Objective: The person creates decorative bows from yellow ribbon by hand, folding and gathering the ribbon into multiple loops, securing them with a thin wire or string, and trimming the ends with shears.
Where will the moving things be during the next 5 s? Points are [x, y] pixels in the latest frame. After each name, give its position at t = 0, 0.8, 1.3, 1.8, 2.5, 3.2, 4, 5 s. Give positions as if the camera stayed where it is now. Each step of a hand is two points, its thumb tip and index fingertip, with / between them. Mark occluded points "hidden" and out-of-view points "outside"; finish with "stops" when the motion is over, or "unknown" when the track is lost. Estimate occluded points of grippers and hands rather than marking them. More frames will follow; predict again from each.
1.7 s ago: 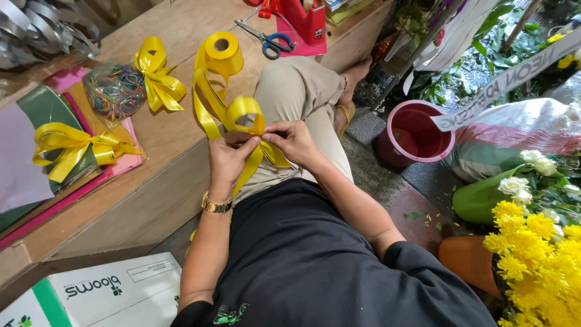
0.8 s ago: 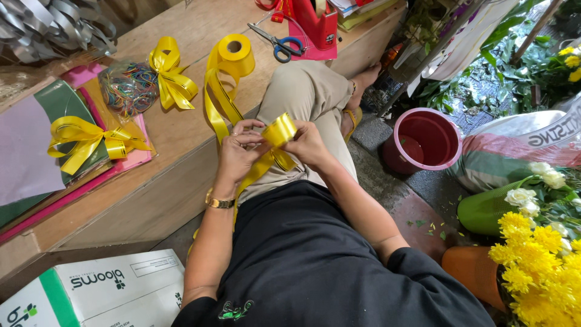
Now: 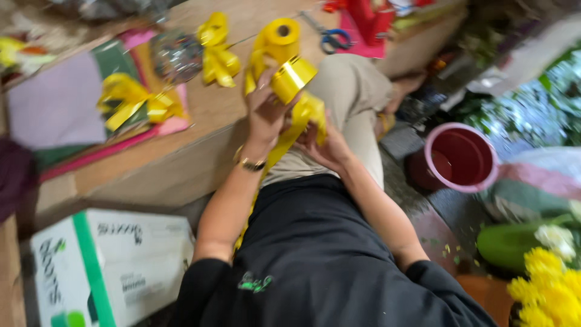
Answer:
long yellow ribbon looped into a bow: [298, 98] [280, 100] [313, 123] [315, 124] [308, 137] [277, 103] [294, 115] [292, 113]
left hand: [305, 96]/[297, 87] [284, 99]/[278, 91] [313, 128]/[309, 123] [312, 130]/[309, 126] [314, 133]/[314, 125] [272, 109]/[272, 109] [293, 127]/[289, 125] [297, 125]/[296, 123]
right hand: [330, 109]/[295, 114] [310, 130]/[310, 126] [308, 131]/[310, 118] [313, 131]/[313, 122] [319, 138]/[320, 126] [293, 142]/[290, 136] [294, 124]/[297, 119] [294, 126]/[298, 117]

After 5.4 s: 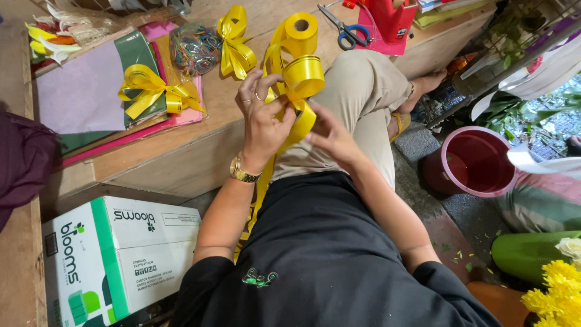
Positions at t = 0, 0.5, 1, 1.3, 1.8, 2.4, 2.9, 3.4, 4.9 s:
long yellow ribbon looped into a bow: [300, 98] [204, 63] [218, 106] [271, 102] [286, 116] [312, 105] [317, 106] [321, 109] [330, 102]
left hand: [292, 107]/[291, 105] [203, 79]/[169, 59] [231, 113]/[218, 113] [257, 120]/[258, 122] [284, 130]/[286, 123] [312, 115]/[311, 115] [315, 114]/[313, 113] [316, 118]/[316, 118] [328, 109]/[327, 111]
right hand: [297, 137]/[301, 103] [490, 141]/[461, 105] [460, 87]/[473, 76] [293, 156]/[291, 115] [350, 131]/[367, 96] [327, 114]/[334, 112] [322, 115]/[324, 111] [319, 121]/[326, 115] [324, 114]/[330, 105]

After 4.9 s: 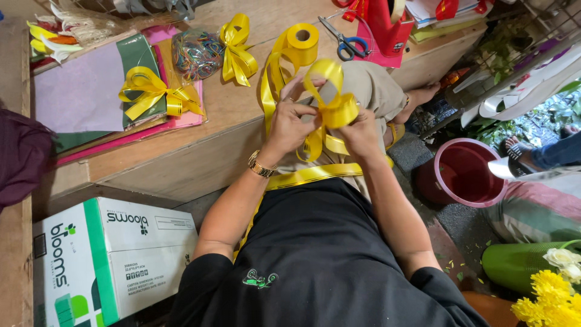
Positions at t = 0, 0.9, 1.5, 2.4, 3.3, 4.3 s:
long yellow ribbon looped into a bow: [329, 109] [291, 89] [267, 77] [288, 82] [39, 93] [322, 146]
left hand: [327, 116]/[325, 118] [290, 91]/[293, 90] [271, 77]/[265, 78] [294, 87]/[291, 85] outside [324, 136]/[307, 133]
right hand: [323, 121]/[329, 112] [385, 169]/[354, 174] [384, 111]/[373, 97] [322, 155]/[314, 155] [318, 204]/[300, 199] [346, 82]/[333, 80]

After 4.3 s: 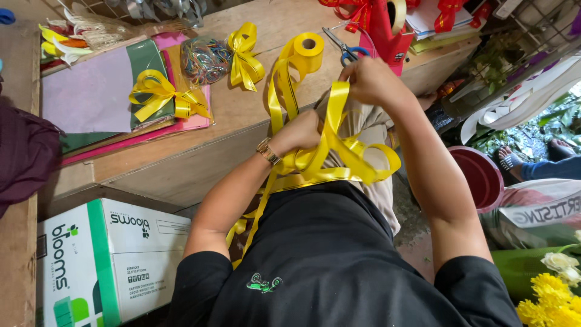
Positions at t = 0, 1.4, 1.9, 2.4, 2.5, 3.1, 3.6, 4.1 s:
long yellow ribbon looped into a bow: [327, 150] [320, 125] [321, 125] [325, 124] [326, 124] [322, 128] [276, 143] [254, 166]
finished yellow ribbon bow: [243, 55] [243, 55] [243, 55] [243, 55] [243, 55] [243, 55] [243, 55] [223, 42]
left hand: [329, 141]/[313, 137] [319, 133]/[315, 133] [320, 129]/[318, 130] [320, 128]/[319, 128] [320, 130]/[320, 130] [313, 141]/[315, 137] [278, 144]/[277, 147] [254, 171]/[255, 167]
right hand: [351, 89]/[339, 87] [329, 132]/[323, 126] [330, 129]/[331, 126] [322, 131]/[331, 130] [324, 131]/[330, 130] [316, 140]/[317, 137] [284, 160]/[277, 153] [200, 54]/[196, 52]

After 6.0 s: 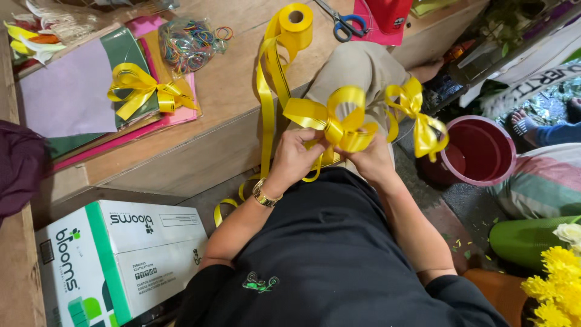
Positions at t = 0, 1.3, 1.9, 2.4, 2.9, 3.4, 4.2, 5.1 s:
long yellow ribbon looped into a bow: [332, 130] [337, 135] [326, 154] [324, 127] [304, 135] [315, 148] [313, 154] [308, 149]
finished yellow ribbon bow: [416, 114] [401, 129] [422, 109] [415, 103] [409, 104] [407, 95] [392, 116] [374, 126]
left hand: [327, 146]/[332, 140] [327, 138]/[324, 139] [320, 157]/[327, 152] [318, 138]/[314, 132] [324, 143]/[329, 135] [320, 142]/[318, 140] [320, 146]/[318, 146] [311, 135]/[302, 134]
right hand: [333, 149]/[341, 145] [333, 142]/[338, 134] [328, 157]/[327, 149] [327, 134]/[340, 112] [327, 142]/[329, 117] [322, 135]/[327, 129] [320, 142]/[322, 140] [324, 139]/[320, 133]

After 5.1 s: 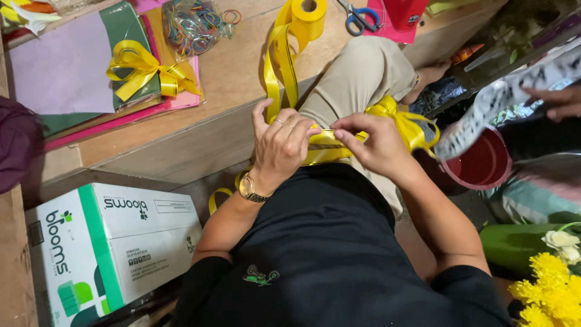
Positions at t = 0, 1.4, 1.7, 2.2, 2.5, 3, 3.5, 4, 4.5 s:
long yellow ribbon looped into a bow: [318, 141] [313, 155] [320, 149] [317, 152] [324, 149] [313, 149] [246, 107] [248, 44] [271, 24]
finished yellow ribbon bow: [399, 121] [405, 126] [420, 129] [437, 115] [411, 121] [387, 106] [372, 97] [295, 5] [295, 5]
blue-handled scissors: [354, 14] [354, 14] [354, 14] [354, 14] [354, 14] [354, 14] [354, 14] outside [376, 28]
left hand: [322, 127]/[312, 125] [325, 147]/[319, 144] [328, 146]/[318, 141] [330, 151]/[321, 147] [330, 151]/[320, 144] [319, 131]/[312, 130] [244, 81]/[241, 79] outside/[232, 5] [243, 8]/[243, 10]
right hand: [335, 132]/[331, 125] [328, 138]/[327, 137] [327, 141]/[331, 139] [339, 147]/[333, 145] [332, 146]/[333, 142] [339, 143]/[331, 150] [378, 13]/[371, 6] [364, 22]/[367, 0] [380, 91]/[377, 91]

